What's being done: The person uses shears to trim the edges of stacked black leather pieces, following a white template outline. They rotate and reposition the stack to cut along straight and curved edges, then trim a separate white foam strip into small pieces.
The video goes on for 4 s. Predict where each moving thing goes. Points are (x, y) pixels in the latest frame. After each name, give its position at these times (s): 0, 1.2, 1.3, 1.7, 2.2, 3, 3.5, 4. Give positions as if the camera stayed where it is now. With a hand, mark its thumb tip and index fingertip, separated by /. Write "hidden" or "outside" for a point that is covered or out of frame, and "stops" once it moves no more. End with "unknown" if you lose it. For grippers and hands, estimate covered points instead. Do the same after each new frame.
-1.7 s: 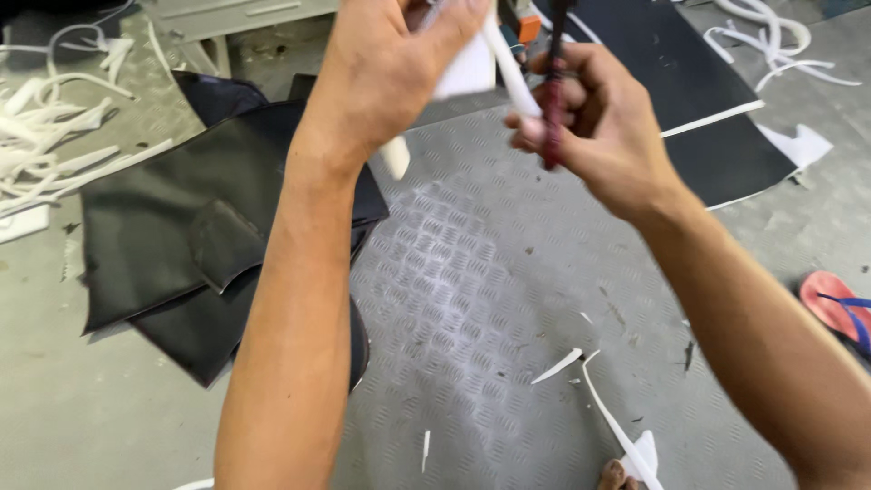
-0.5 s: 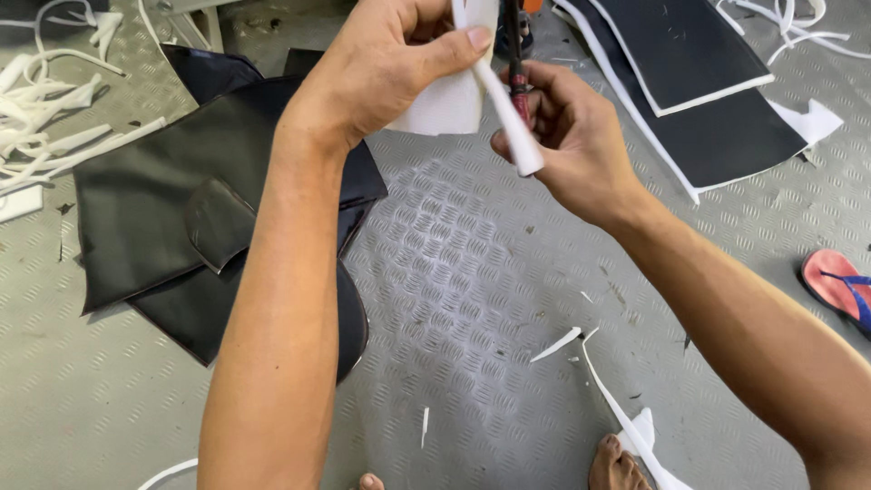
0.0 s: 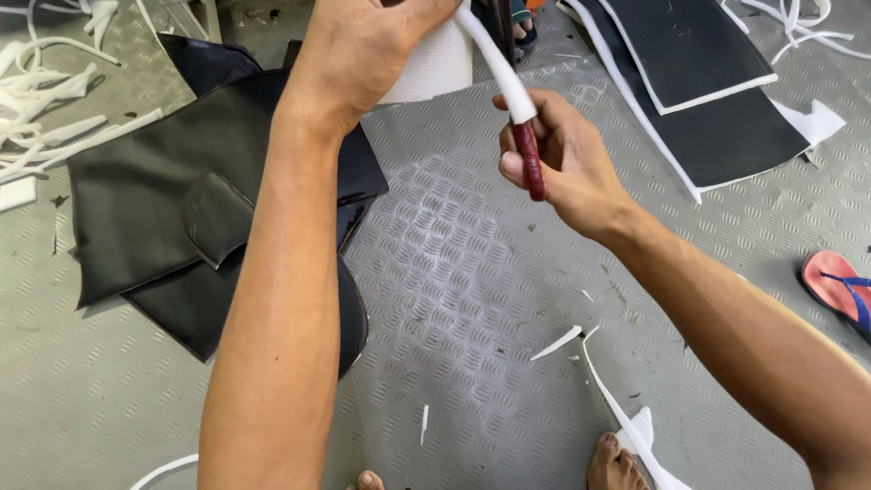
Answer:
red-handled shears: (512, 79) (502, 93) (500, 89) (493, 86) (499, 86) (494, 91) (490, 100) (489, 96)
white foam strip: (442, 54) (438, 63) (437, 64) (427, 53) (428, 55) (431, 64) (415, 47) (424, 62)
left hand: outside (445, 7)/(441, 16) (445, 4)/(435, 20) outside/(410, 12) outside/(415, 16) (437, 10)/(426, 18) outside/(395, 2) (427, 13)/(418, 11)
right hand: (497, 161)/(500, 103) (490, 170)/(502, 112) (489, 167)/(499, 114) (483, 172)/(494, 112) (491, 169)/(495, 119) (487, 176)/(491, 118) (494, 187)/(495, 127) (493, 183)/(496, 123)

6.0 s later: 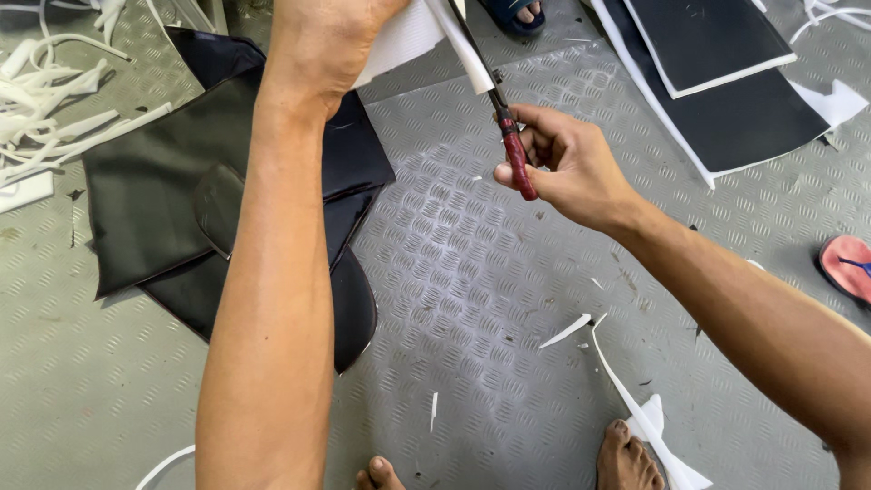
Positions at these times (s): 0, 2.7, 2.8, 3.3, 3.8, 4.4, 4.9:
white foam strip: (412, 33) (401, 62) (405, 62) (410, 65) (408, 68) (425, 71) (412, 71)
right hand: (497, 174)/(505, 115) (487, 161)/(499, 111) (483, 165)/(498, 114) stops

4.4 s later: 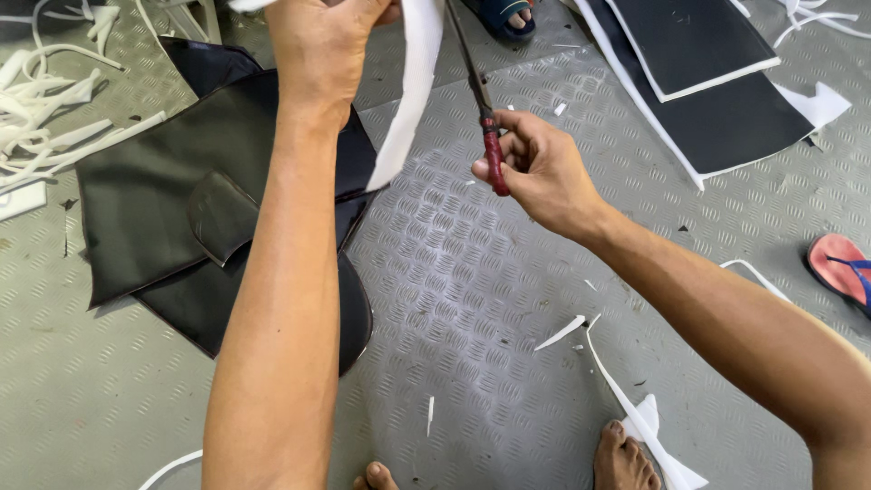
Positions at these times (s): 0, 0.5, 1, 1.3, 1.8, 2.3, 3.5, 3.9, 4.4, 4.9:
left hand: outside outside outside outside outside outside/(343, 13) (435, 40)/(437, 9) (422, 27)/(420, 1) (422, 30)/outside (422, 30)/outside
right hand: (475, 167)/(485, 119) (473, 172)/(487, 120) (470, 175)/(485, 122) (471, 168)/(482, 120) (467, 176)/(480, 125) (474, 161)/(489, 115) (471, 163)/(473, 128) (474, 153)/(474, 125) (469, 162)/(469, 131) (465, 169)/(463, 136)

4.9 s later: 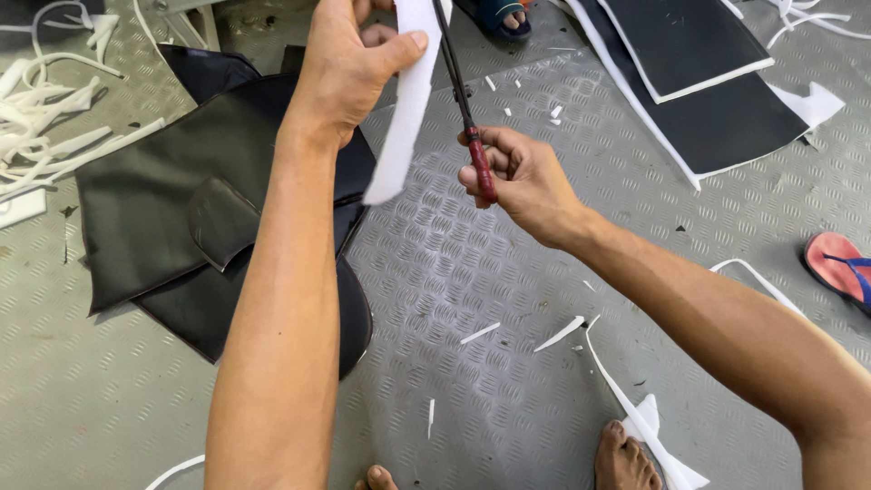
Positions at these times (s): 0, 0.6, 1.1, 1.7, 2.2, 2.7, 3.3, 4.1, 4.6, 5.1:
red-handled shears: (461, 98) (471, 85) (457, 99) (465, 94) (453, 111) (451, 108) (462, 100) (462, 109) (456, 115) (452, 128)
white foam strip: (412, 93) (424, 99) (415, 94) (420, 100) (405, 86) (407, 85) (421, 111) (406, 104) (407, 108) (400, 112)
left hand: (418, 35)/outside (432, 66)/outside (409, 15)/(408, 8) (421, 28)/(408, 21) outside/(386, 3) outside/(399, 8) (428, 68)/(415, 11) (412, 76)/(390, 28) (418, 82)/(393, 34) (414, 74)/(384, 23)
right hand: (462, 172)/(461, 140) (466, 163)/(466, 130) (457, 178)/(458, 137) (462, 173)/(463, 136) (456, 188)/(459, 148) (456, 187)/(457, 149) (459, 175)/(462, 141) (462, 180)/(460, 155) (462, 187)/(460, 159) (461, 198)/(461, 167)

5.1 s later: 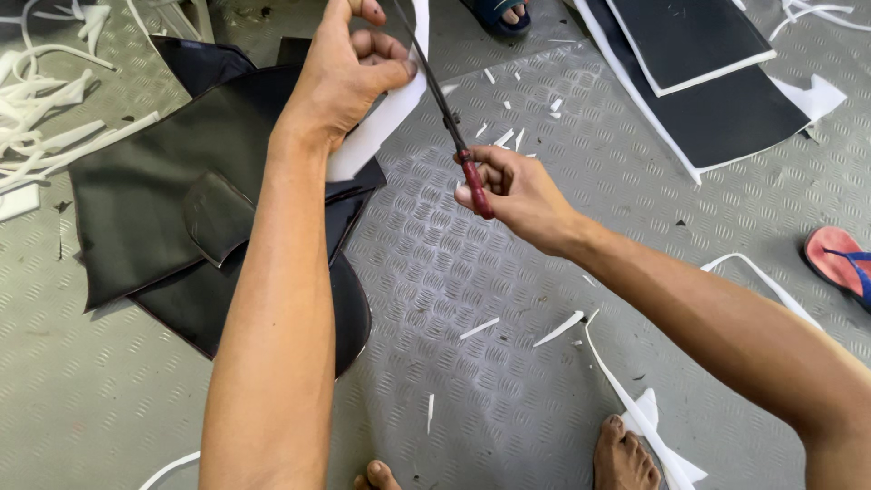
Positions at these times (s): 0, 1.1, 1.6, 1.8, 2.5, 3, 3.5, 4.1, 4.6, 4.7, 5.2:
red-handled shears: (450, 121) (459, 110) (436, 133) (450, 119) (448, 134) (469, 126) (455, 130) (448, 133) (449, 137) (451, 138) (451, 129)
white foam strip: (397, 105) (427, 145) (393, 79) (410, 67) (404, 75) (396, 76) (404, 106) (401, 77) (403, 89) (385, 85) (405, 117)
left hand: (411, 66)/(382, 14) (426, 71)/(404, 30) outside (397, 31)/(382, 10) (407, 65)/(406, 57) (400, 62)/(405, 57) (413, 88)/(415, 76) (401, 60)/(376, 18) (405, 64)/(383, 36) (395, 54)/(371, 26) (411, 106)/(400, 78)
right hand: (460, 193)/(460, 161) (461, 179)/(460, 156) (450, 204)/(445, 172) (454, 191)/(452, 165) (455, 200)/(453, 172) (467, 187)/(467, 171) (457, 198)/(458, 175) stops

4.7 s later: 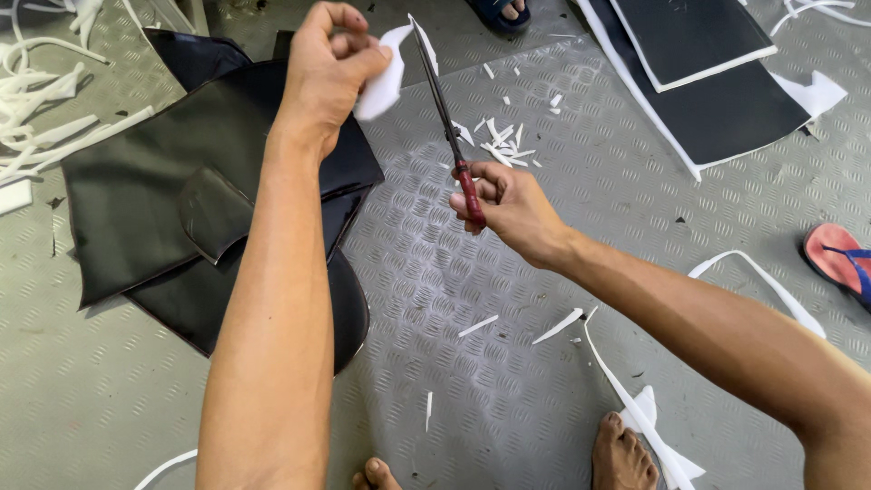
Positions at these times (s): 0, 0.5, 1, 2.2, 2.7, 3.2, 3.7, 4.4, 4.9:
red-handled shears: (450, 133) (450, 125) (432, 147) (435, 139) (435, 136) (437, 134) stops
white foam strip: (384, 79) (404, 112) (385, 81) (393, 88) (381, 61) (394, 52) (410, 69) (409, 60) (392, 27)
left hand: (394, 48)/(370, 19) (410, 101)/(399, 72) (383, 65)/(359, 24) (394, 70)/(378, 41) (379, 40)/(357, 24) (397, 49)/(377, 17) (409, 64)/(397, 41) (403, 53)/(392, 30) (396, 30)/(389, 7)
right hand: (453, 198)/(452, 177) (450, 189)/(451, 170) (438, 209)/(439, 187) (440, 205)/(438, 181) (438, 202)/(438, 178) (442, 201)/(441, 176) stops

